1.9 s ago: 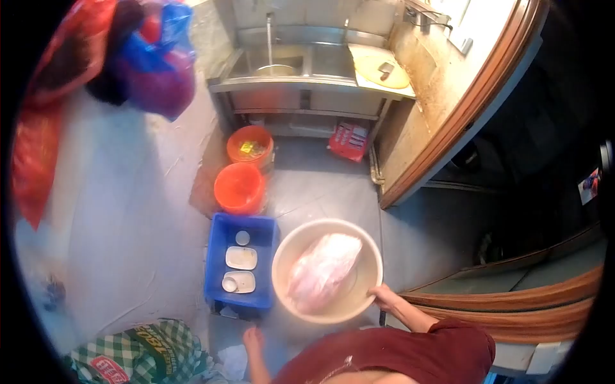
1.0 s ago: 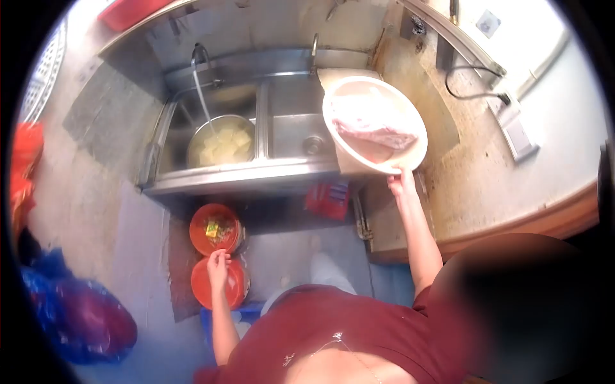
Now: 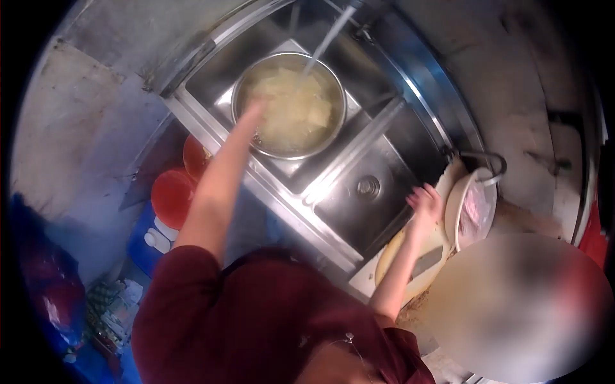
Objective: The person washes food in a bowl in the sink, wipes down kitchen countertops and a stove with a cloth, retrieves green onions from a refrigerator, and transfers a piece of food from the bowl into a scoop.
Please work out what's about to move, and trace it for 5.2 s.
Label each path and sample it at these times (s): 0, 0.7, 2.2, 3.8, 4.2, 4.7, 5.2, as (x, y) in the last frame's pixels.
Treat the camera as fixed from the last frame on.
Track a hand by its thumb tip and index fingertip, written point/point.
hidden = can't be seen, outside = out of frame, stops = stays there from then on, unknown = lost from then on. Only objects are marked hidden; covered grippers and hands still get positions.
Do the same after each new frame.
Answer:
left hand: (272, 95)/(264, 97) (272, 84)/(277, 96) (275, 101)/(261, 95) (206, 144)/(208, 137) (170, 276)/(174, 267) (192, 363)/(191, 358) (210, 380)/(208, 377)
right hand: (425, 192)/(428, 186) (279, 93)/(281, 97) (292, 90)/(289, 91) (318, 151)/(321, 142) (170, 327)/(171, 322) outside (166, 359)/(165, 357)

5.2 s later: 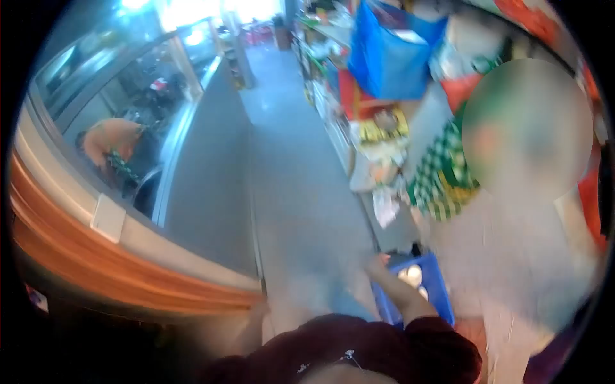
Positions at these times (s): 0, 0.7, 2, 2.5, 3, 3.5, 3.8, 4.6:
left hand: (265, 272)/(271, 272) (246, 176)/(246, 179) (248, 70)/(248, 72) (239, 69)/(240, 71) (218, 74)/(219, 75) (217, 78)/(218, 79) (210, 80)/(210, 81) (194, 67)/(195, 67)
right hand: (352, 257)/(351, 251) (289, 136)/(291, 138) (288, 79)/(288, 80) (260, 64)/(260, 65) (248, 65)/(249, 66) (221, 64)/(222, 65) (208, 60)/(208, 60) (207, 52)/(208, 52)

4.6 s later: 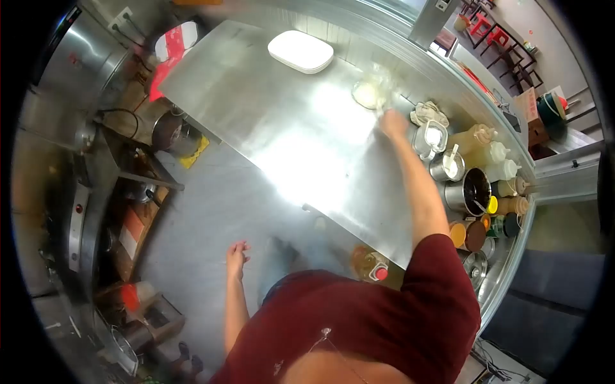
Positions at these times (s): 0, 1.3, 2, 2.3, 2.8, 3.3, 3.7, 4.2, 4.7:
clear plastic bag with white food: (370, 92) (173, 260) (162, 333) (146, 328) (152, 333) (136, 334) (107, 323) (93, 319) (99, 312)
left hand: (241, 243)/(245, 242) (187, 298)/(151, 282) (156, 322)/(156, 318) (144, 321)/(146, 319) (159, 331)/(163, 330) (144, 336)/(146, 334) (108, 323)/(107, 318) (90, 319)/(94, 316) (101, 312)/(102, 309)
right hand: (383, 116)/(387, 116) (125, 271)/(109, 261) (117, 359)/(115, 359) (98, 341)/(100, 344) (101, 341)/(105, 344) (96, 341)/(99, 343) (78, 325)/(80, 327) (69, 315)/(71, 317) (73, 311)/(74, 311)

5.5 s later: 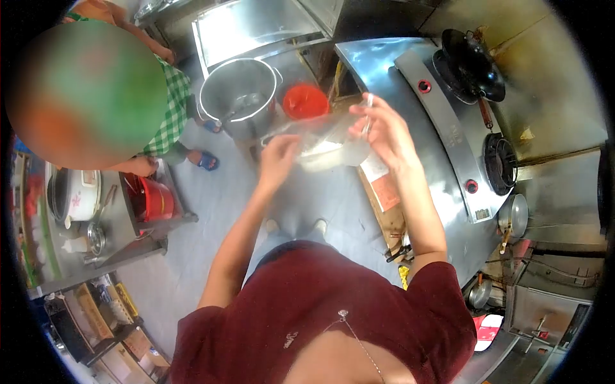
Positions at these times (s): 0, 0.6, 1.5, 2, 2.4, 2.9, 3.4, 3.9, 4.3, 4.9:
clear plastic bag with white food: (325, 146) (371, 39) (388, 39) stops
round steel rice cooker lid: hidden hidden hidden (59, 218) (59, 218) (59, 218) (59, 218) (54, 191) stops
left hand: (292, 146)/(294, 142) (220, 193)/(225, 191) (239, 264)/(240, 265) (261, 364)/(264, 366) (219, 363)/(222, 364) (179, 357)/(180, 358) (124, 334)/(125, 333) (67, 265)/(70, 262) (59, 211)/(60, 213) (61, 205)/(67, 206)
right hand: (371, 106)/(366, 95) (414, 10)/(419, 7) (323, 123)/(321, 114) (234, 272)/(235, 270) (212, 239)/(211, 236) (57, 239)/(60, 240) (40, 194)/(41, 193) (43, 182)/(44, 183) stops

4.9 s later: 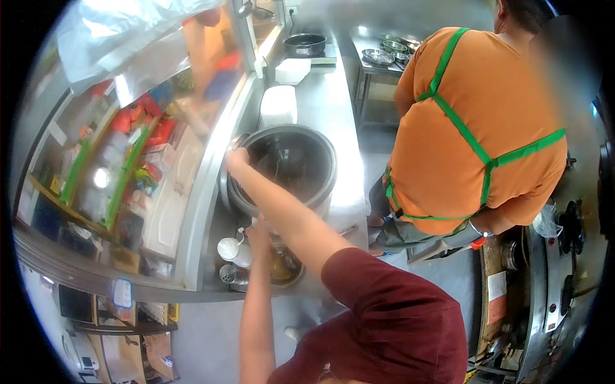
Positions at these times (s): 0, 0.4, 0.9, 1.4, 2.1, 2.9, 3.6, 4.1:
round steel rice cooker lid: (227, 173) (226, 175) (239, 156) (234, 155) (253, 120) (300, 171) (294, 160) (296, 163)
left hand: (263, 219)/(262, 223) (275, 217)/(265, 225) (274, 217)/(267, 231) (274, 218)/(267, 232) (284, 222)/(283, 237) (287, 237)/(276, 237) (196, 305)/(147, 303) (187, 297)/(140, 302)
right hand: (229, 150)/(229, 154) (231, 155)/(228, 156) (244, 132)/(244, 131) (246, 122)/(246, 120) (269, 99)/(270, 98) (351, 163)/(350, 164) (337, 173)/(347, 164) (353, 187)/(359, 177)

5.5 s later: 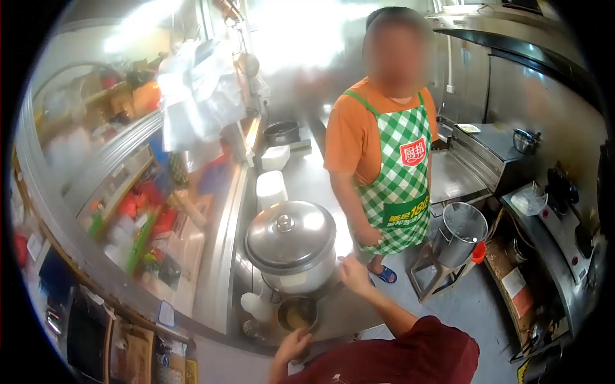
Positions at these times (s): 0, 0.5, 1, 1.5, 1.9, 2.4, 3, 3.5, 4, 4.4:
left hand: (310, 336)/(307, 329) (234, 321)/(208, 312) (187, 329)/(169, 330) (238, 379)/(236, 377) outside unknown
right hand: (343, 267)/(341, 260) (300, 287)/(295, 282) (282, 318)/(275, 316) (259, 352)/(254, 351) outside unknown

